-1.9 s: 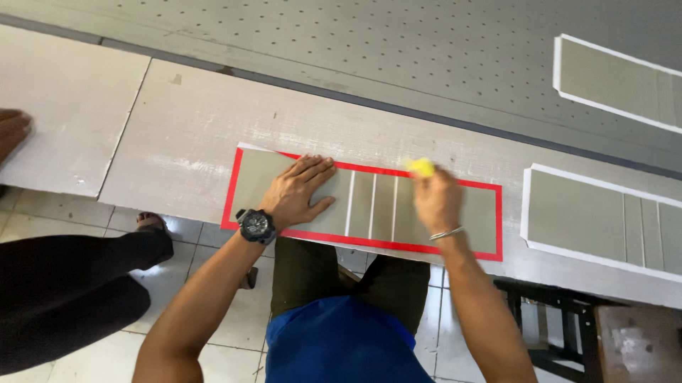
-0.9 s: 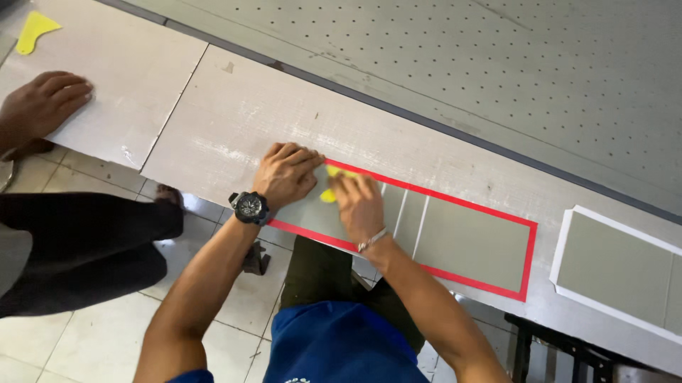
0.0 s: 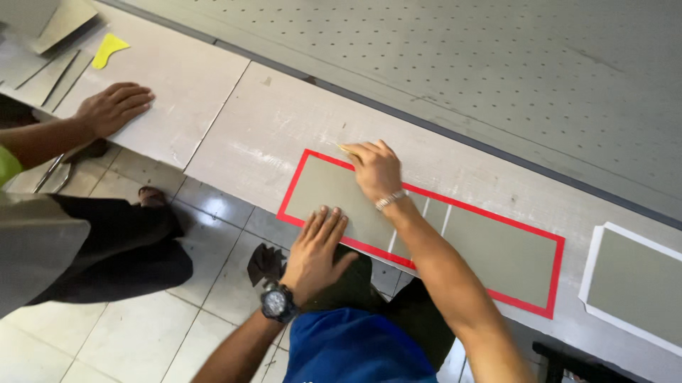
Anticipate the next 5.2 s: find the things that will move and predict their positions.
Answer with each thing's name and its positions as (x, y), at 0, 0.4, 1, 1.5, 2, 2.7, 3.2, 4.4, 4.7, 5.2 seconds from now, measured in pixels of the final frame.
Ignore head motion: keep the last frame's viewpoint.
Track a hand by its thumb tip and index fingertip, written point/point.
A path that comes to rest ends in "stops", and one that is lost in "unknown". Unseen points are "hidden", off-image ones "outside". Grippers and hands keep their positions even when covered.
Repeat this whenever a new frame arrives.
yellow plastic scraper: (346, 150) (290, 172) (616, 287) (660, 317) (571, 312) (483, 276) (617, 376) (610, 323) (575, 340) (629, 238)
grey cardboard cover with red wrap: (416, 226) (410, 197) (578, 219) (549, 153) (535, 17) outside stops
grey cardboard cover with red wrap: (645, 287) (645, 287) (645, 287) outside outside (537, 262) (577, 268) (672, 260) (638, 254) (558, 247)
left hand: (356, 253)/(346, 217) (350, 255)/(342, 228) (348, 252)/(350, 227) (395, 107)/(385, 110) (436, 81)/(431, 56) (483, 245)/(491, 240) (541, 269)/(545, 261) (594, 281)/(594, 289) (570, 258)/(586, 247) (529, 264)/(524, 223)
right hand: (346, 153)/(341, 149) (300, 175)/(292, 171) (610, 288)/(611, 276) (658, 315)/(664, 310) (564, 309)/(565, 301) (472, 273)/(474, 274) (616, 369)/(630, 371) (602, 332)/(613, 323) (567, 348)/(564, 344) (619, 240)/(626, 238)

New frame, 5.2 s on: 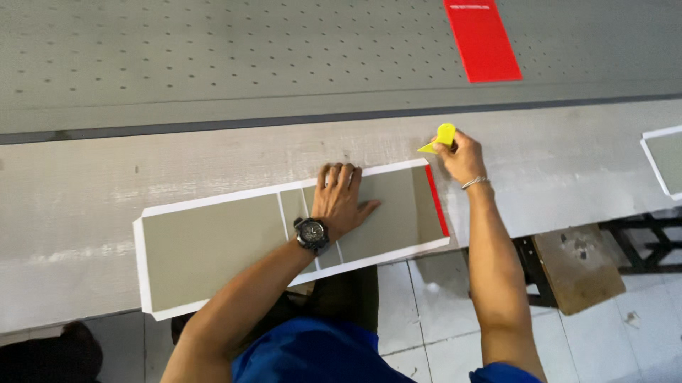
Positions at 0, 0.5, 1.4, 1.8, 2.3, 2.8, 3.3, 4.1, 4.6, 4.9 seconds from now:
yellow plastic scraper: (439, 139) (428, 181) (460, 178) (367, 190) (337, 188) (372, 204) (341, 222) (336, 227) (353, 194) (321, 216)
left hand: (379, 204)/(359, 171) (382, 205)/(368, 179) (373, 229)/(363, 190) (361, 232)/(359, 193) (317, 226)/(300, 190) (303, 236)/(295, 202) (304, 231)/(301, 203) (304, 230)/(300, 200) (303, 232)/(292, 203) (303, 232)/(292, 204)
right hand: (433, 145)/(438, 141) (430, 188)/(423, 179) (458, 184)/(455, 173) (365, 193)/(368, 188) (343, 191)/(335, 188) (372, 209)/(358, 196) (341, 226)/(329, 216) (338, 229)/(321, 220) (348, 196)/(338, 185) (323, 221)/(310, 220)

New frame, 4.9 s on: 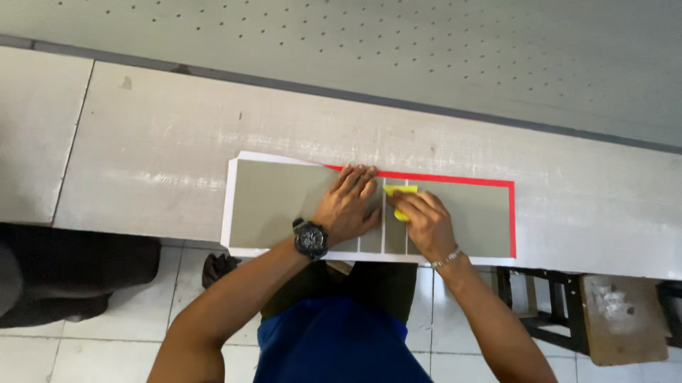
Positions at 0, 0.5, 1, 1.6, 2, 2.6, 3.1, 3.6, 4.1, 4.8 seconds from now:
yellow plastic scraper: (401, 200) (455, 175) (474, 192) (414, 178) (538, 165) (402, 157) (361, 198) (333, 184) (461, 155) (590, 205)
grey cardboard cover with red wrap: (375, 213) (377, 212) (371, 215) (433, 207) (432, 208) (427, 209) (425, 209) (426, 210) (430, 208) (415, 221)
left hand: (380, 212)/(377, 182) (379, 215)/(377, 184) (343, 212)/(332, 165) (404, 199)/(397, 165) (390, 212)/(390, 173) (339, 194)/(334, 154) (330, 194)/(324, 167) (329, 204)/(307, 150) (327, 195)/(316, 166) (422, 206)/(400, 196)
right hand: (401, 206)/(389, 201) (451, 182)/(449, 177) (471, 187)/(470, 182) (417, 185)/(404, 179) (537, 168)/(538, 163) (394, 161)/(397, 158) (366, 205)/(350, 199) (338, 187)/(331, 187) (460, 156)/(468, 152) (595, 193)/(590, 200)

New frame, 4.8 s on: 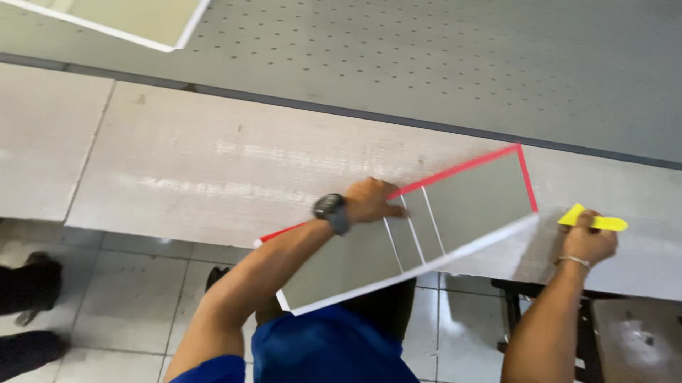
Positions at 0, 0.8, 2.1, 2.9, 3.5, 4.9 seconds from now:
yellow plastic scraper: (589, 220) (499, 217) (478, 222) (433, 211) (469, 230) (599, 241)
grey cardboard cover with red wrap: (405, 229) (312, 209) (310, 227) (307, 230) (308, 230) (301, 211)
grey cardboard cover with red wrap: (96, 15) (96, 15) (96, 15) (96, 15) (96, 15) (585, 200)
left hand: (410, 213)/(391, 205) (352, 218)/(354, 201) (436, 199)/(460, 180) (427, 165)/(429, 166) (422, 159)/(431, 160) (384, 205)/(360, 162)
right hand: (592, 208)/(589, 216) (495, 216)/(504, 209) (469, 218)/(477, 222) (433, 215)/(434, 210) (459, 230)/(457, 227) (594, 246)/(594, 231)

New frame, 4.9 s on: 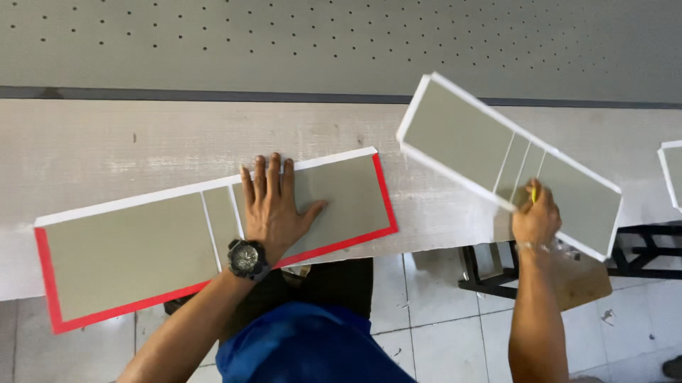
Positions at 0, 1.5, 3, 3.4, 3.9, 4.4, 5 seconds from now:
yellow plastic scraper: (533, 194) (406, 148) (316, 198) (348, 161) (290, 173) (255, 178) (280, 155)
grey cardboard cover with red wrap: (230, 231) (235, 212) (231, 212) (232, 219) (244, 207) stops
grey cardboard cover with red wrap: (519, 170) (529, 184) stops
left hand: (324, 204)/(289, 161) (340, 200)/(321, 174) (296, 204)/(301, 168) (251, 206)/(230, 171) (260, 186)/(240, 163) (229, 198)/(224, 174) (221, 194)/(226, 177)
right hand: (529, 199)/(528, 184) (397, 149)/(400, 147) (321, 207)/(314, 197) (340, 163)/(337, 159) (294, 177)/(279, 173) (261, 182)/(248, 179) (283, 161)/(282, 154)

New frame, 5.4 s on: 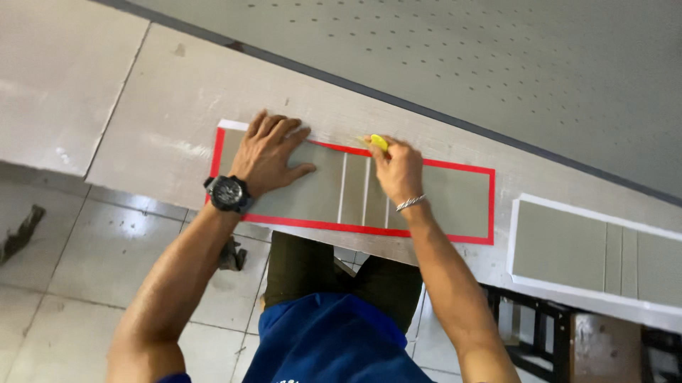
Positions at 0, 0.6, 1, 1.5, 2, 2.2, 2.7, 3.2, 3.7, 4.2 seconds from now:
yellow plastic scraper: (375, 143) (329, 157) (291, 184) (250, 174) (408, 162) (527, 200) (490, 180) (241, 151) (525, 187) (567, 272)
grey cardboard cover with red wrap: (360, 190) (351, 193) (356, 196) (358, 195) (357, 197) (361, 198) (396, 199) (398, 203) (393, 208) (446, 24)
left hand: (314, 166)/(306, 133) (291, 173)/(295, 148) (246, 161)/(252, 129) (233, 146)/(244, 143) (233, 157)/(247, 145) (246, 150)/(257, 139) (319, 162)/(308, 143) (336, 255)/(334, 232) (311, 226)/(317, 215) (365, 42)/(359, 59)
right hand: (369, 145)/(368, 139) (331, 162)/(324, 160) (296, 188)/(281, 183) (251, 178)/(241, 174) (412, 164)/(417, 161) (528, 199)/(526, 196) (478, 181)/(483, 182) (251, 159)/(252, 149) (512, 181)/(532, 177) (569, 270)/(569, 266)

